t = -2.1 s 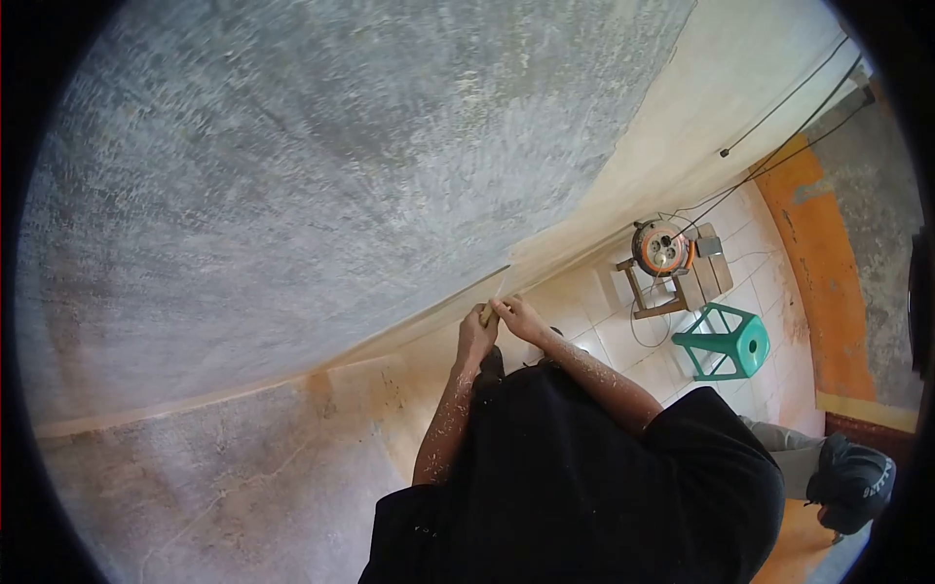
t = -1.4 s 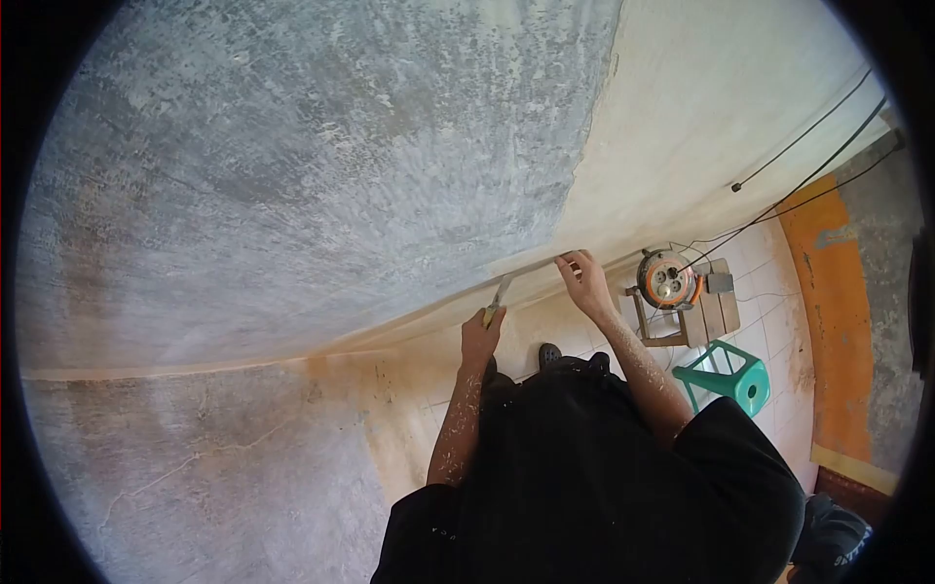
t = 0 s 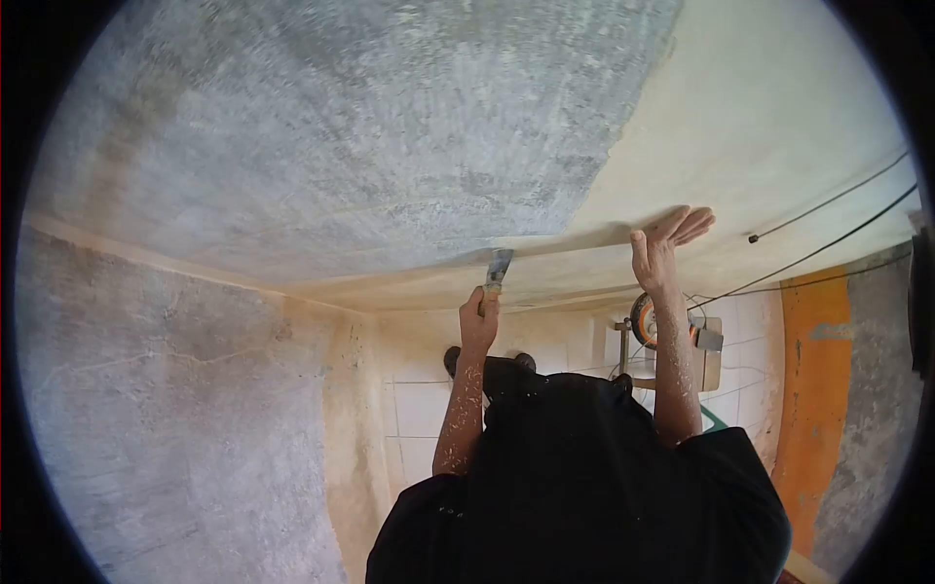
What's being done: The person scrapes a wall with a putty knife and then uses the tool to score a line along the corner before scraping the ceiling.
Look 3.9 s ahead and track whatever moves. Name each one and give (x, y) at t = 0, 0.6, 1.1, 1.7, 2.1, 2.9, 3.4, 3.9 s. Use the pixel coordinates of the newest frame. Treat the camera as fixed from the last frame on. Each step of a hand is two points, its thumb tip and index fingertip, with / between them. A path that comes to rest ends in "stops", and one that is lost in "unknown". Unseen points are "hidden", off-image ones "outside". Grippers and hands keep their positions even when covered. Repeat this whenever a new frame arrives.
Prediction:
left hand: (494, 296)/(493, 306) (477, 301)/(471, 302) (486, 301)/(481, 310) (483, 297)/(478, 310) (482, 295)/(478, 304) (491, 295)/(489, 306) (503, 279)/(497, 289) (490, 281)/(491, 288)

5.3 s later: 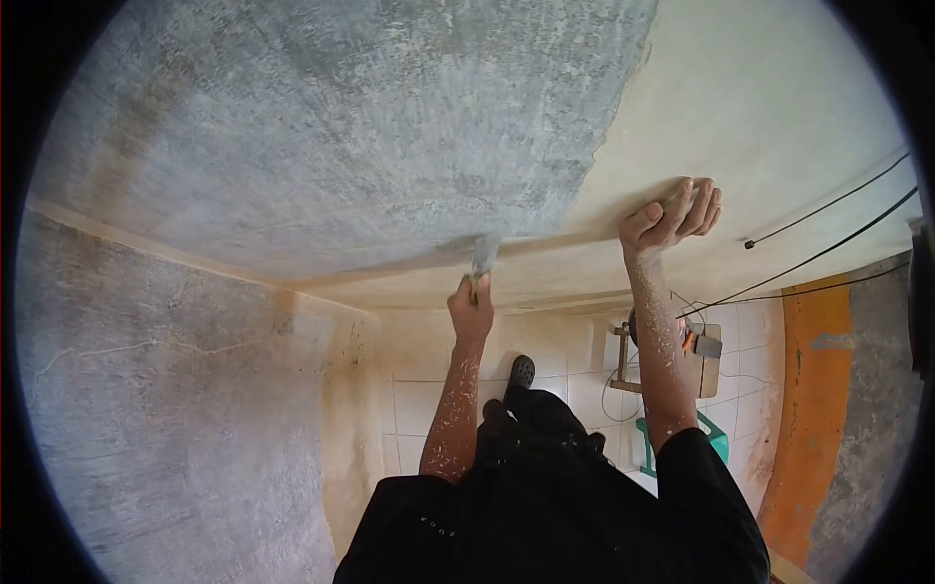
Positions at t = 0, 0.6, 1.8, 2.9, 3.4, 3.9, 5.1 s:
putty knife with yellow handle: (481, 266) (490, 268) (479, 275) (488, 278) (486, 279) (471, 282) (478, 281)
left hand: (484, 278)/(483, 287) (493, 279)/(492, 289) (481, 288)/(481, 294) (491, 293)/(484, 301) (487, 291)/(482, 295) (477, 290)/(471, 296) (474, 293)/(466, 303)

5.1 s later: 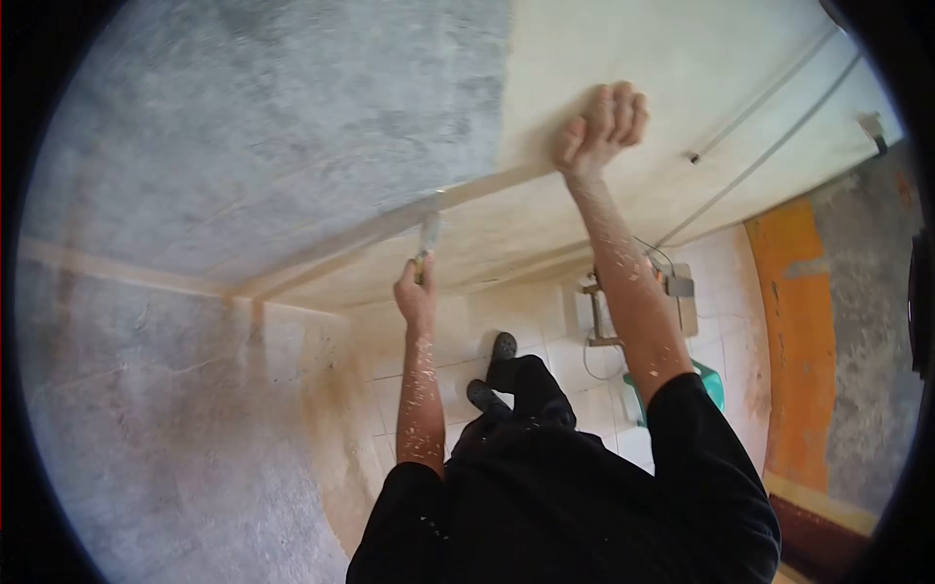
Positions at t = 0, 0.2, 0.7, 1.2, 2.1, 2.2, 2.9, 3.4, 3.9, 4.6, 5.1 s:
putty knife with yellow handle: (428, 244) (431, 241) (455, 219) (435, 230) (425, 240) (438, 240) (398, 247) (420, 239) (416, 242) (434, 243) (426, 243)
left hand: (425, 255)/(420, 268) (435, 248)/(428, 258) (456, 234)/(446, 243) (442, 240)/(439, 252) (429, 257)/(421, 262) (430, 254)/(424, 254) (383, 256)/(389, 285) (411, 248)/(408, 280) (414, 250)/(415, 281) (427, 253)/(428, 283) (420, 253)/(420, 282)
right hand: (578, 121)/(605, 86) (576, 120)/(604, 86) (572, 121)/(602, 86) (571, 125)/(601, 90) (567, 131)/(597, 91) (563, 136)/(595, 93) (556, 150)/(599, 96) (558, 156)/(600, 97) (557, 159)/(600, 97) (554, 160)/(600, 96) (549, 159)/(598, 94)

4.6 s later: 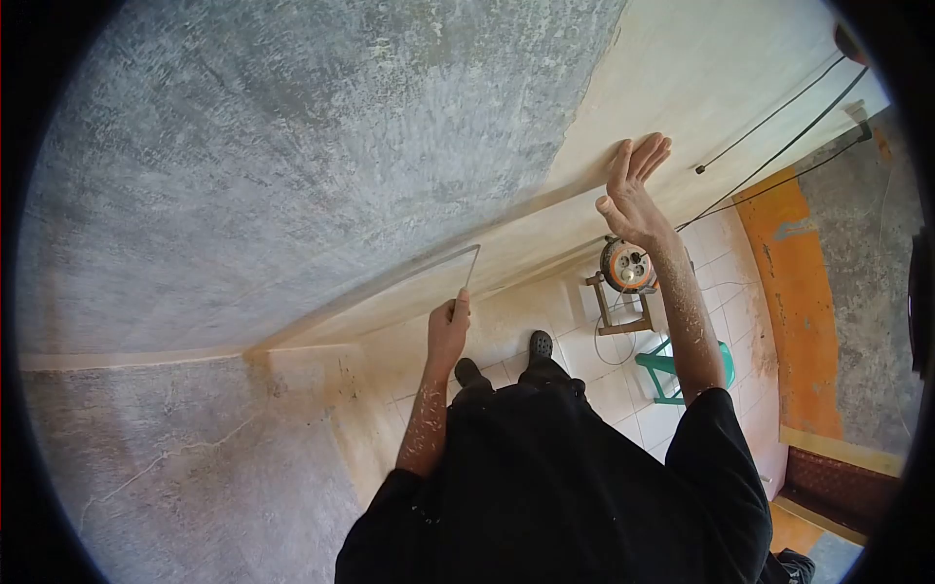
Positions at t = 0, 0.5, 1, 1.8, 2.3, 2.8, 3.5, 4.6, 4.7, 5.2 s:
putty knife with yellow handle: (467, 280) (461, 283) (456, 290) (460, 282) (475, 274) (477, 273) (438, 290) (466, 280) (451, 285) (452, 282)
left hand: (465, 293)/(467, 319) (458, 294)/(460, 321) (452, 299)/(457, 324) (458, 287)/(459, 314) (475, 281)/(475, 303) (461, 284)/(460, 304) (435, 296)/(443, 323) (460, 288)/(466, 315) (446, 296)/(454, 322) (446, 290)/(453, 316)

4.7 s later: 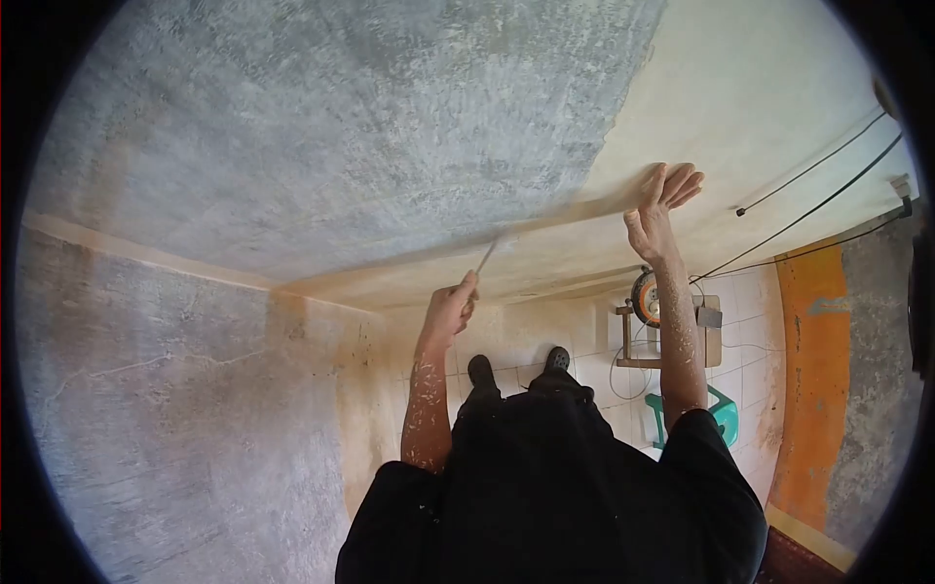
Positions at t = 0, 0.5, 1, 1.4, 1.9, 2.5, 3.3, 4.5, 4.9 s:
putty knife with yellow handle: (481, 266) (482, 263) (476, 261) (489, 259) (475, 259) (498, 260) (474, 265) (491, 280) (514, 278)
left hand: (474, 274)/(475, 302) (475, 268)/(476, 296) (473, 266)/(473, 297) (479, 268)/(483, 298) (476, 265)/(476, 295) (494, 269)/(493, 297) (467, 270)/(467, 298) (491, 286)/(493, 296) (519, 287)/(520, 298)

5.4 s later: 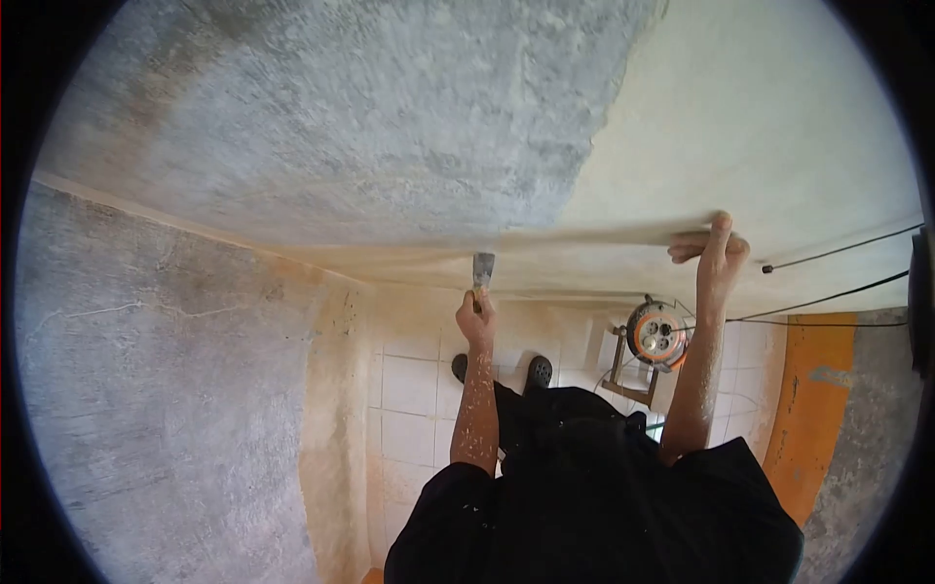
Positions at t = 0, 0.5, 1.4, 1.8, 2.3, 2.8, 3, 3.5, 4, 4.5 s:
putty knife with yellow handle: (482, 279) (486, 278) (478, 285) (468, 278) (472, 277) (487, 268) (487, 268) (490, 267) stops

